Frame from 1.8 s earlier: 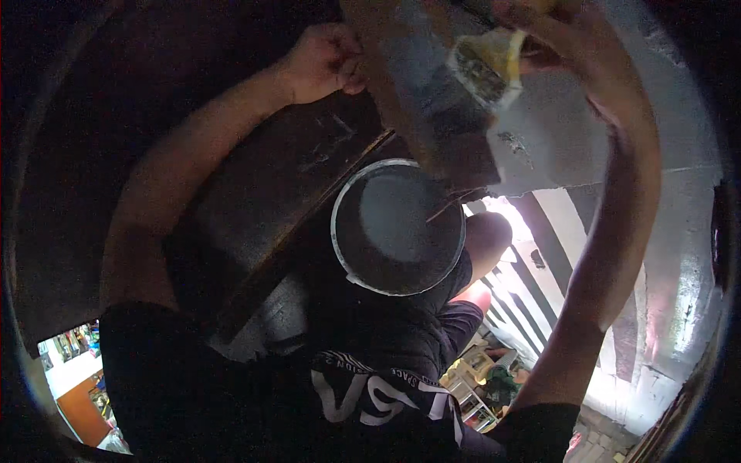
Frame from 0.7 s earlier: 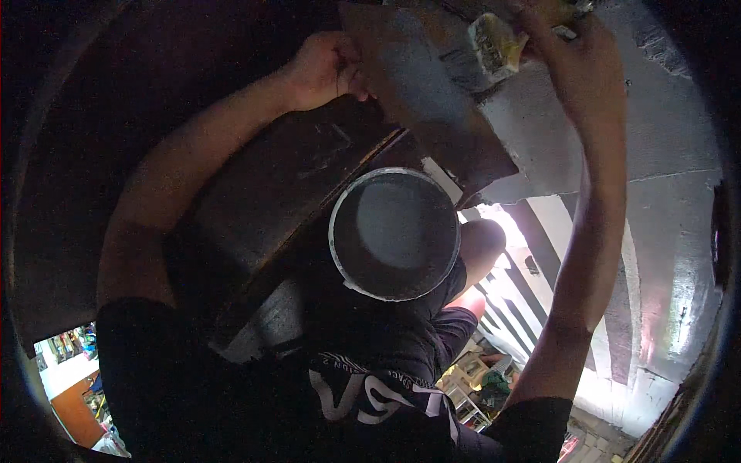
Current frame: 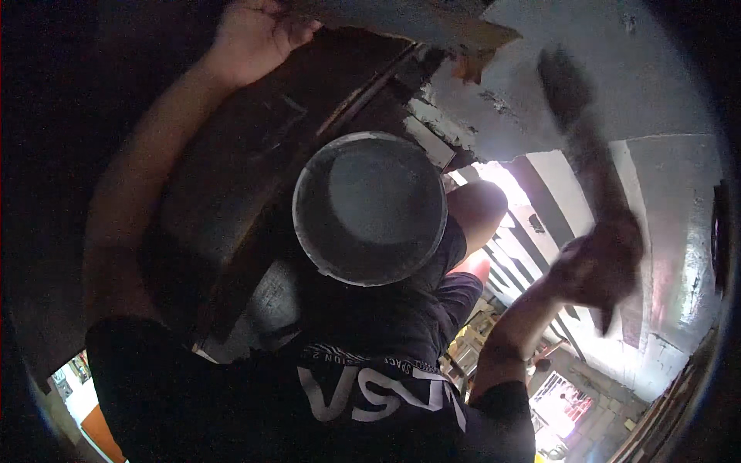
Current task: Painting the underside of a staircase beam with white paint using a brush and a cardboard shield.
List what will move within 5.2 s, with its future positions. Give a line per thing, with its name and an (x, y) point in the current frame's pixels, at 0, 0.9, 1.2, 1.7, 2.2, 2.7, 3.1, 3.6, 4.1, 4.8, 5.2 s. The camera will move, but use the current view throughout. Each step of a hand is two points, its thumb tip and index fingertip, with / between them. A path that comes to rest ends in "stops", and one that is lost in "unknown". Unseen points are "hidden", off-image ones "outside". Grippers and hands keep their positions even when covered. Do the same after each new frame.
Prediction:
wide paintbrush with yellow handle: (591, 162) (463, 147) (461, 163) (469, 144) (424, 125) (450, 121) (444, 125) (453, 122) (434, 131) (456, 152) (447, 164)
torn paint-stained cardboard sheet: (411, 20) (371, 18) (367, 22) (366, 30) (389, 41) (430, 51) (438, 52) (459, 54) (417, 46) (383, 45) (385, 42)
left hand: (258, 16)/(275, 10) (262, 8)/outside (258, 5)/outside (261, 16)/(289, 4) (260, 14)/(280, 5) (273, 20)/(290, 14) (278, 20)/(292, 14) (279, 21)/(288, 11) (276, 21)/(282, 10) (261, 35)/(256, 17) (261, 34)/(267, 14)
right hand: (600, 189)/(615, 181) (457, 189)/(452, 174) (451, 197)/(452, 186) (460, 184)/(462, 164) (430, 161)/(426, 138) (440, 153)/(439, 133) (440, 159)/(435, 141) (440, 170)/(439, 155) (430, 178)/(423, 167) (456, 200)/(443, 178) (455, 216)/(441, 198)

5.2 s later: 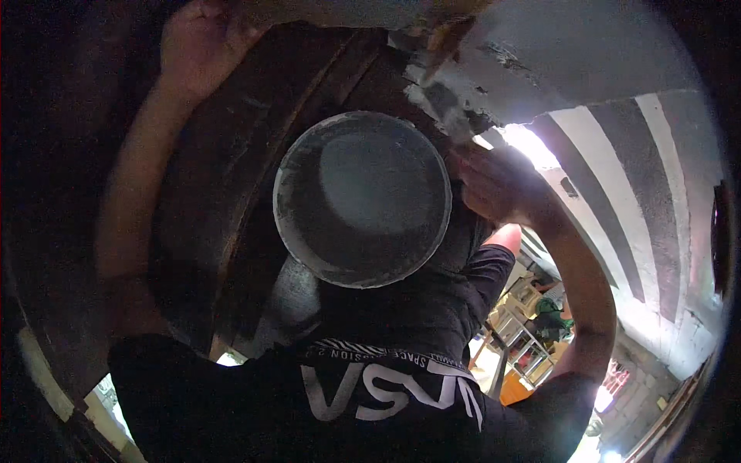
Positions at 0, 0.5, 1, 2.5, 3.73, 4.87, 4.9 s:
wide paintbrush with yellow handle: (460, 133) (496, 139) (457, 120) (435, 95) (468, 156) (564, 168) (571, 167)
torn paint-stained cardboard sheet: (365, 12) (329, 14) (325, 6) (320, 5) outside outside outside
left hand: (229, 36)/(230, 14) (231, 35)/(228, 17) (246, 37)/(244, 19) (257, 31)/(254, 12) (199, 25)/(221, 6) (220, 10)/(233, 8) (222, 8)/(239, 2)
right hand: (475, 190)/(458, 172) (494, 187)/(483, 170) (463, 181)/(451, 168) (451, 150)/(439, 134) (504, 201)/(487, 182) (581, 217)/(596, 221) (593, 216)/(613, 230)

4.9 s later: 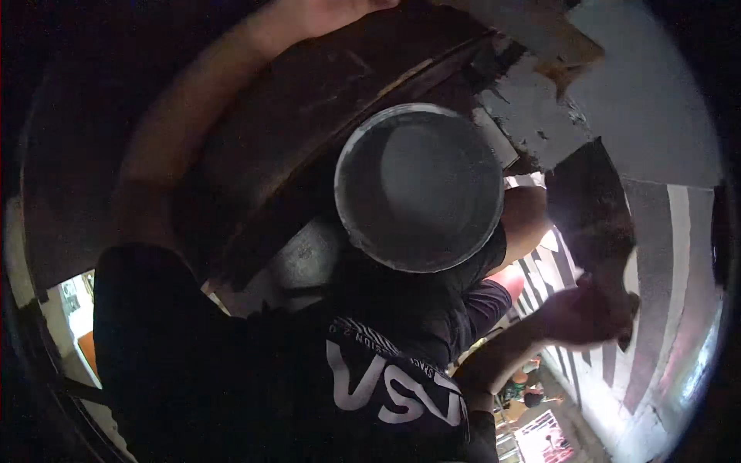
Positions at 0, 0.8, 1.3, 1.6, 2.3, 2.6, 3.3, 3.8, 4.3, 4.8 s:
wide paintbrush with yellow handle: (599, 229) (514, 152) (544, 194) (539, 202) (590, 217) (572, 166) (549, 157) (533, 145) (522, 132) (520, 125)
torn paint-stained cardboard sheet: (533, 29) (524, 12) (536, 28) (537, 32) (509, 21) (494, 16) (485, 17) (468, 3) outside outside
right hand: (605, 279)/(618, 297) (553, 162)/(565, 138) (565, 215)/(591, 198) (575, 222)/(585, 208) (582, 264)/(603, 265) (556, 195)/(573, 196) (533, 187)/(550, 185) (518, 173)/(535, 169) (509, 156)/(526, 146) (508, 149)/(524, 142)

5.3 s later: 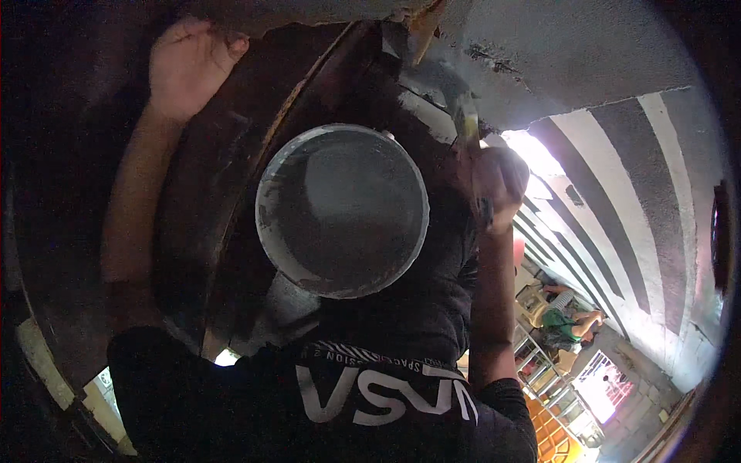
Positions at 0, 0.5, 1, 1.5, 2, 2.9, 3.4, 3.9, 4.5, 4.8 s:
wide paintbrush with yellow handle: (469, 130) (440, 124) (541, 196) (455, 142) (433, 124) (436, 114) (429, 104) (504, 170) (566, 187) (560, 185)
torn paint-stained cardboard sheet: (318, 12) (313, 9) (332, 19) (314, 8) (296, 0) (291, 7) (291, 1) outside outside outside
left hand: (188, 31)/(213, 10) (195, 27)/(226, 3) (190, 27)/(215, 11) (197, 25)/outside (194, 26)/outside (191, 24)/outside (192, 28)/outside (197, 33)/(223, 4) (176, 41)/(199, 14) (172, 37)/(192, 16)
right hand: (461, 159)/(474, 154) (441, 157)/(440, 143) (526, 219)/(534, 215) (452, 169)/(462, 162) (435, 163)/(424, 145) (447, 153)/(437, 125) (439, 143)/(430, 116) (493, 206)/(504, 188) (576, 229)/(574, 216) (575, 223)/(567, 208)

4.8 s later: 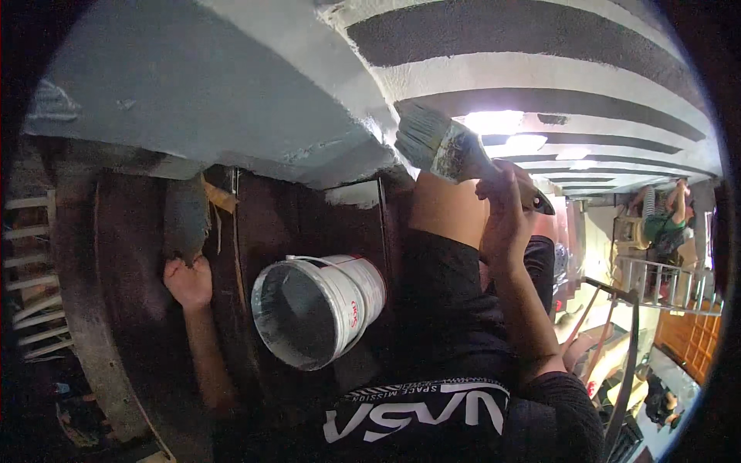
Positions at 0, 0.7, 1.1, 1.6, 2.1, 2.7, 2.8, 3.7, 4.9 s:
wide paintbrush with yellow handle: (463, 156) (436, 148) (421, 164) (424, 169) (427, 159) (446, 157) (442, 165) (408, 135) (391, 55)
torn paint-stained cardboard sheet: (189, 215) (199, 214) (201, 213) (196, 213) (196, 214) (200, 215) stops
right hand: (508, 171)/(495, 164) (465, 180)/(475, 164) (445, 195)/(452, 178) (446, 192)/(446, 177) (455, 168)/(457, 157) (498, 174)/(483, 174) (490, 176)/(477, 178) (433, 193)/(444, 147) (484, 54)/(449, 46)

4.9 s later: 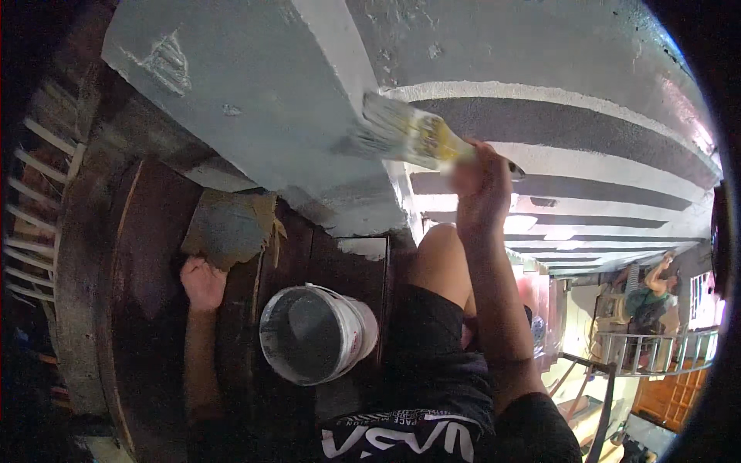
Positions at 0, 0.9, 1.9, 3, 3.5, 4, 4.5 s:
wide paintbrush with yellow handle: (426, 140) (436, 178) (488, 111) (464, 125) (524, 203) (308, 318) (309, 316)
torn paint-stained cardboard sheet: (232, 228) (210, 235) (207, 237) (218, 237) (268, 219) (259, 209) (269, 210)
left hand: (199, 260)/(202, 242) (186, 262)/(192, 245) (206, 274)/(194, 272) (208, 276)/(192, 267) (205, 248)/(213, 243) (219, 233)/(231, 232) (210, 240)/(221, 242)
right hand: (493, 150)/(468, 140) (484, 185)/(464, 180) (540, 120)/(522, 102) (530, 125)/(518, 106) (532, 188)/(551, 155) (315, 313)/(306, 304) (314, 314)/(313, 288)

